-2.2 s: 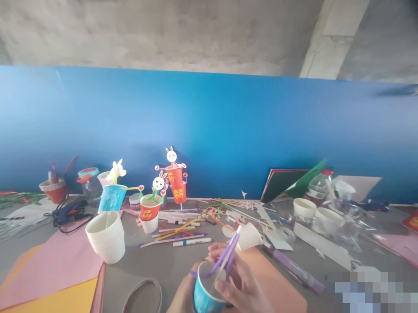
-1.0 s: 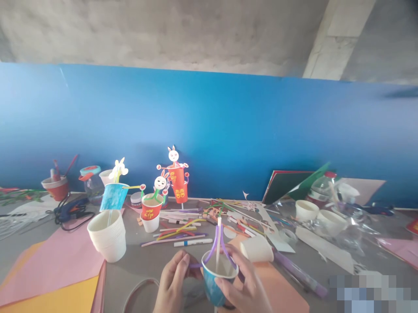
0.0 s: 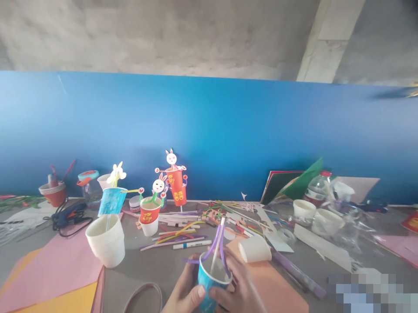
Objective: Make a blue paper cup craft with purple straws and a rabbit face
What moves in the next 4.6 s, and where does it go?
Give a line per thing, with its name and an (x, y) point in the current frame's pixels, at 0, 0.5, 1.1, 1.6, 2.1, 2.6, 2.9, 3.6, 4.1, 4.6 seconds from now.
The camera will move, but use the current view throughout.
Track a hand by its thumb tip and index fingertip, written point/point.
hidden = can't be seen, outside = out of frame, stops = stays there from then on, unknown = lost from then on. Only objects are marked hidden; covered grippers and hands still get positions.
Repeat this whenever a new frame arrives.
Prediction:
blue paper cup with purple straws: (213, 281) (197, 279) (193, 281) (193, 279) (195, 280) (206, 290) (205, 290) (204, 293) stops
left hand: (201, 285)/(211, 257) (194, 280)/(201, 257) (192, 284)/(196, 272) (193, 286)/(202, 256) (197, 287)/(204, 256) (209, 302)/(215, 264) (210, 302)/(218, 267) (207, 295)/(221, 288) (214, 312)/(218, 273) (214, 311)/(218, 271)
right hand: (209, 290)/(203, 257) (209, 276)/(214, 278) (212, 273)/(217, 293) (210, 275)/(217, 290) (217, 273)/(216, 287) (216, 269)/(224, 287) (216, 269)/(224, 286) (216, 272)/(221, 292) (216, 278)/(224, 288) (217, 276)/(222, 286)

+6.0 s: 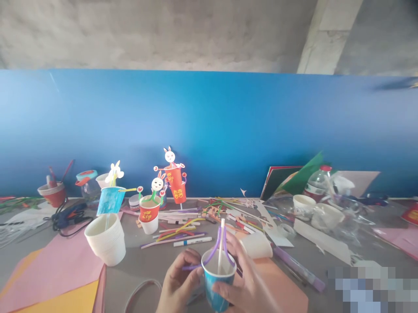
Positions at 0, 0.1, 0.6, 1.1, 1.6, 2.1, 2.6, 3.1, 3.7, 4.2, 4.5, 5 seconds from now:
blue paper cup with purple straws: (219, 278) (219, 278) (220, 278) (217, 279) (217, 283) (220, 291) (213, 283) (202, 278) (198, 276) (198, 282) (200, 286) (204, 294)
left hand: (201, 265)/(200, 272) (200, 266)/(199, 274) (198, 267)/(199, 281) (205, 282)/(207, 253) (213, 285)/(216, 258) (215, 296)/(220, 268) (203, 279)/(206, 255) (199, 273)/(205, 261) (194, 268)/(202, 256) (198, 281)/(206, 263) (199, 290)/(209, 270) (203, 311)/(219, 281)
right hand: (216, 282)/(220, 232) (215, 282)/(221, 230) (218, 278)/(222, 231) (216, 284)/(218, 234) (228, 248)/(218, 253) (224, 253)/(221, 263) (222, 254)/(222, 261) (223, 258)/(218, 258) (215, 273)/(208, 261) (220, 284)/(215, 281) (221, 294)/(221, 292) outside/(218, 306)

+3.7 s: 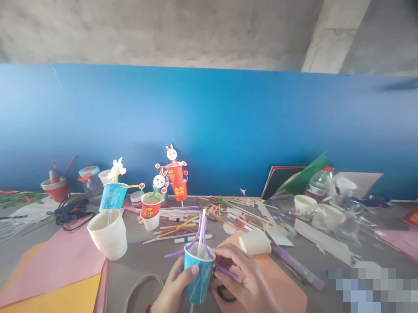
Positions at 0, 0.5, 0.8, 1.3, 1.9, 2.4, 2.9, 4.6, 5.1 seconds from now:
blue paper cup with purple straws: (199, 272) (199, 277) (200, 282) (204, 290) (205, 292) (205, 287) (204, 286) (218, 274) (222, 280)
left hand: (195, 264)/(202, 253) (199, 277)/(207, 260) (200, 286)/(209, 267) (204, 306)/(220, 277) (203, 306)/(226, 284) (200, 299)/(220, 279) (199, 293)/(217, 268) (202, 284)/(203, 259) outside/(215, 275)
right hand: (216, 270)/(209, 257) (221, 280)/(216, 277) (221, 290)/(221, 288) outside/(218, 301) outside outside/(220, 302) (227, 306)/(226, 304) (232, 293)/(211, 239) (231, 303)/(214, 243)

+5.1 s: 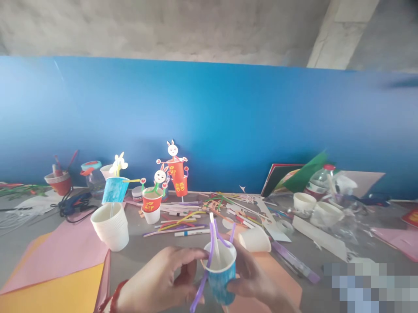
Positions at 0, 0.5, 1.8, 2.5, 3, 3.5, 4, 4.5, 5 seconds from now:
blue paper cup with purple straws: (221, 271) (224, 275) (226, 273) (221, 264) (216, 266) (214, 265) (208, 263) (204, 265) (206, 268)
left hand: (206, 302)/(215, 267) (215, 279)/(210, 288) (205, 280)/(210, 248) (197, 248)/(200, 243) (194, 248)/(195, 250) (206, 263)/(207, 238) (198, 255)/(200, 234) (191, 252)/(195, 238) (192, 255)/(203, 238)
right hand: (229, 292)/(214, 236) (233, 302)/(214, 241) (238, 297)/(218, 235) (231, 289)/(214, 224) (227, 288)/(209, 229) (217, 287)/(207, 232) (222, 256)/(217, 240) (229, 252)/(227, 251) (228, 259)/(222, 258)

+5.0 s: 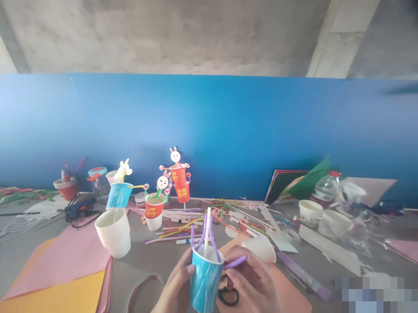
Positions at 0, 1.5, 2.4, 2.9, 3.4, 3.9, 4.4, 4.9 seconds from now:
blue paper cup with purple straws: (206, 277) (205, 277) (205, 278) (200, 277) (199, 281) (198, 282) (199, 287) (199, 287)
left hand: (192, 264)/(204, 246) (184, 252)/(188, 247) (191, 265)/(196, 242) (194, 266)/(197, 244) (196, 271)/(202, 247) (197, 268)/(204, 247) (198, 280)/(209, 253) (197, 277)/(210, 256)
right hand: (229, 268)/(223, 267) (217, 289)/(201, 252) (214, 293)/(198, 257) (222, 269)/(223, 270) (222, 272)/(217, 271) (222, 274)/(220, 283) (225, 291)/(214, 300) (225, 294)/(216, 293)

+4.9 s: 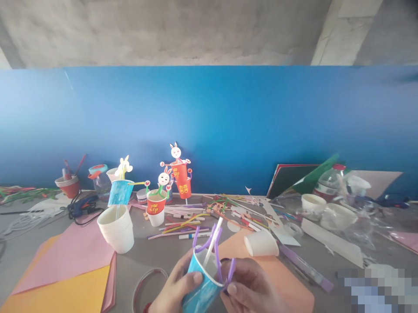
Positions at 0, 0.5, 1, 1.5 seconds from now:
left hand: (201, 272)/(213, 251) (197, 268)/(208, 244) (194, 266)/(207, 248) (196, 273)/(205, 245)
right hand: (229, 289)/(220, 287) (221, 286)/(222, 293) (229, 292)/(227, 294) (223, 283)/(226, 287)

